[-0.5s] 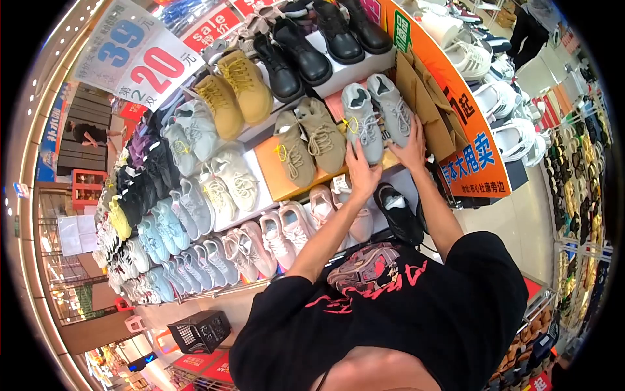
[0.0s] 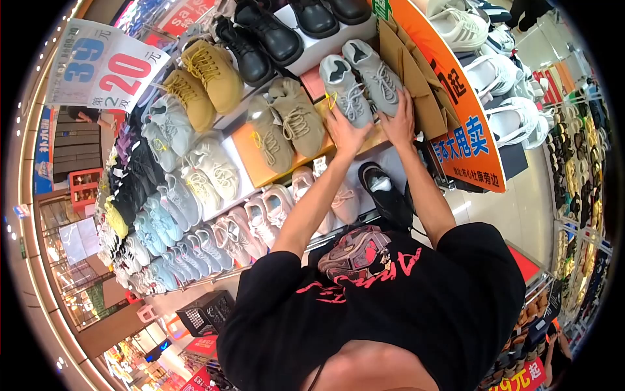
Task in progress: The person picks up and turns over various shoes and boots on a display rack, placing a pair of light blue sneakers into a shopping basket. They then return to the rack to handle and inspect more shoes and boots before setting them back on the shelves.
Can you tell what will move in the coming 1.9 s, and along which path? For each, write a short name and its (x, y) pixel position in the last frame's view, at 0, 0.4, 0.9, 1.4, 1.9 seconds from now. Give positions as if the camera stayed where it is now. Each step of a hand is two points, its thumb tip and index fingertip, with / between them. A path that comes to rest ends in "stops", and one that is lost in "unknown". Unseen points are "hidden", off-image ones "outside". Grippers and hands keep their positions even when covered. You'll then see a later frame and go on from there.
left hand: (369, 123)/(331, 98) (365, 111)/(330, 93) (365, 106)/(332, 92) (299, 131)/(273, 124) (295, 143)/(258, 137)
right hand: (380, 110)/(399, 88) (383, 113)/(398, 92) (384, 113)/(398, 94) (363, 125)/(372, 104) (292, 125)/(303, 91)

